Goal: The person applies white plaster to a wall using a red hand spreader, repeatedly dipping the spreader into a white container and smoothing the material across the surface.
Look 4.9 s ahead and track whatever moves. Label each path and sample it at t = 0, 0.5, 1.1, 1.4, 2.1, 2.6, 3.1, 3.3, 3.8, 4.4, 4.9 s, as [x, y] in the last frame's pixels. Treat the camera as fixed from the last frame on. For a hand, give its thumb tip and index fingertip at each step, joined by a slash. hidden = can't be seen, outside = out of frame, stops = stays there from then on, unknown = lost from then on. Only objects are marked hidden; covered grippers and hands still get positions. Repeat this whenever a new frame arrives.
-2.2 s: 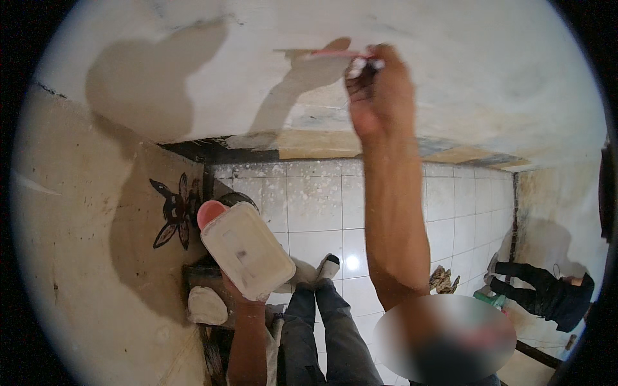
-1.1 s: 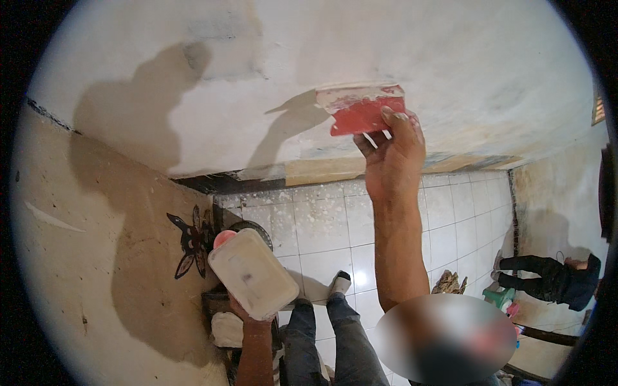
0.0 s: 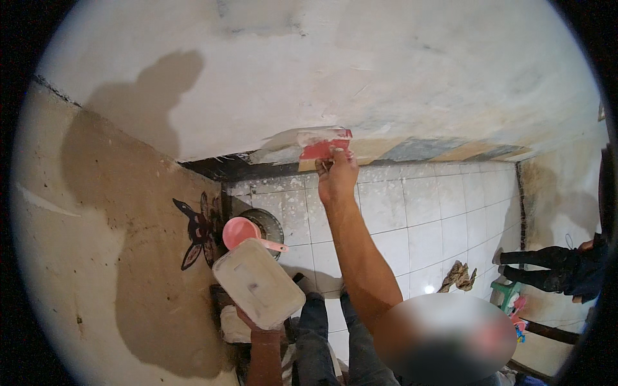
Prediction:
red plaster spreader: [324, 144] [361, 75] [316, 120] [381, 112] [371, 74] [388, 131] [283, 131] [332, 122] [303, 135] [357, 44] [355, 91]
right hand: [332, 146]/[335, 143] [379, 73]/[384, 76] [301, 140]/[302, 135] [377, 114]/[383, 119] [339, 110]/[342, 106] [384, 146]/[388, 151] [293, 148]/[296, 139] [317, 153]/[318, 146] [289, 160]/[285, 148] [321, 84]/[324, 79] [341, 125]/[339, 112]

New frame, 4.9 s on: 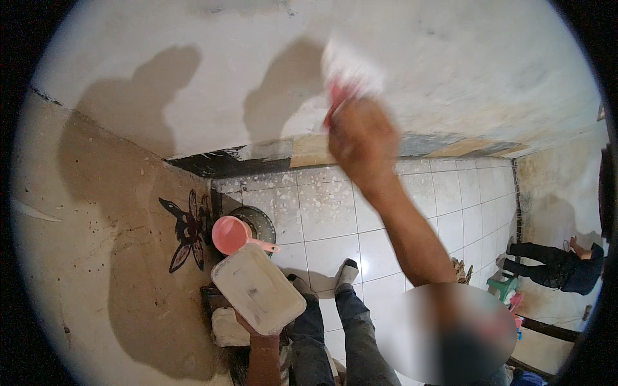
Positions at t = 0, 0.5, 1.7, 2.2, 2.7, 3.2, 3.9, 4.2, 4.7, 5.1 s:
red plaster spreader: [350, 79] [318, 140] [395, 224] [413, 209] [405, 208] [379, 206] [353, 172] [384, 170] [375, 174] [350, 133]
white rectangular plaster container: [258, 289] [262, 286] [338, 228] [379, 220] [377, 224] [356, 218] [285, 175] [317, 187] [310, 191] [223, 195]
left hand: [230, 299]/[247, 270] [235, 297]/[251, 267] [311, 234]/[326, 216] [355, 217]/[370, 207] [354, 218]/[371, 208] [334, 216]/[351, 202] [242, 186]/[273, 153] [267, 185]/[307, 159] [254, 184]/[303, 161] [177, 217]/[201, 179]
right hand: [334, 117]/[331, 103] [304, 157]/[301, 147] [405, 225]/[405, 213] [419, 208]/[417, 198] [413, 205]/[409, 196] [387, 201]/[383, 197] [375, 176]/[367, 164] [403, 175]/[398, 159] [409, 174]/[397, 160] [380, 149]/[367, 146]

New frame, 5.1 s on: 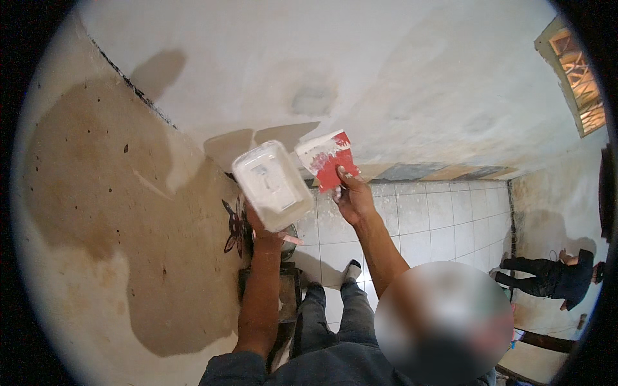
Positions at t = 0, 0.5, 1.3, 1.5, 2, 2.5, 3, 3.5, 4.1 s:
red plaster spreader: [328, 160] [319, 134] [343, 35] [364, 82] [289, 96] [340, 116] [325, 46] [323, 144] [380, 127]
white rectangular plaster container: [272, 185] [235, 237] [233, 240] [236, 242] [229, 251] [233, 253] [232, 252] [235, 257] [247, 253]
left hand: [249, 193]/[261, 177] [213, 251]/[224, 223] [216, 265]/[219, 236] [212, 261]/[223, 232] [208, 270]/[214, 242] [209, 271]/[214, 243] [209, 272]/[216, 243] [212, 274]/[219, 246] [223, 268]/[241, 234]
right hand: [340, 167]/[336, 166] [326, 135]/[323, 134] [375, 25]/[374, 33] [380, 85]/[373, 85] [311, 90]/[304, 87] [357, 123]/[346, 122] [356, 45]/[346, 51] [338, 135]/[329, 140] [398, 141]/[384, 134]

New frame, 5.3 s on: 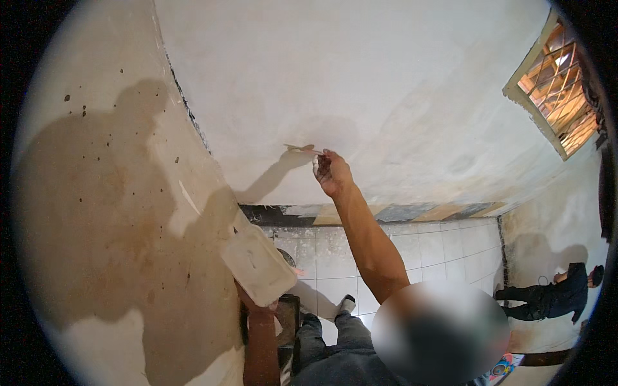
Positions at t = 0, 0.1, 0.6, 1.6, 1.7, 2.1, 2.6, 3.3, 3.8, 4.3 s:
red plaster spreader: [307, 151] [310, 148] [395, 109] [346, 134] [342, 154] [341, 154] [326, 164] [325, 164] [297, 142] [295, 139]
white rectangular plaster container: [258, 265] [258, 265] [270, 260] [265, 260] [266, 261] [271, 264] [266, 278] [272, 278] [282, 279] [284, 284]
left hand: [237, 275]/[247, 255] [237, 275]/[247, 254] [248, 261]/[267, 241] [241, 273]/[258, 247] [243, 267]/[261, 247] [254, 268]/[267, 246] [248, 279]/[261, 262] [256, 276]/[269, 261] [263, 277]/[275, 261] [266, 293]/[276, 276]
right hand: [326, 154]/[323, 154] [330, 147]/[326, 148] [408, 127]/[401, 124] [353, 147]/[350, 145] [346, 165]/[347, 163] [331, 174]/[333, 176] [315, 179]/[318, 181] [326, 188]/[323, 186] [311, 177]/[311, 174] [308, 176]/[306, 172]

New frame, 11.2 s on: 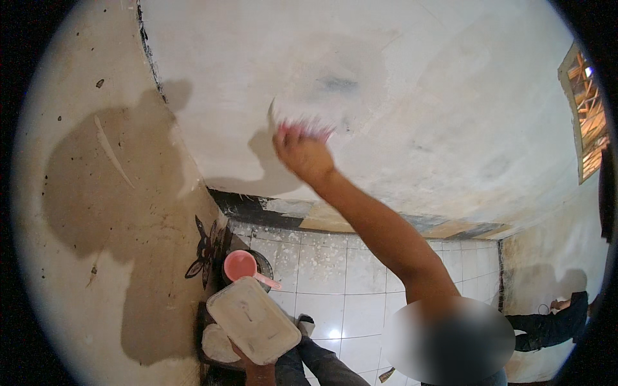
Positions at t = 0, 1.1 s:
red plaster spreader: [304, 124] [328, 150]
right hand: [288, 145]/[291, 133] [317, 180]/[319, 179]

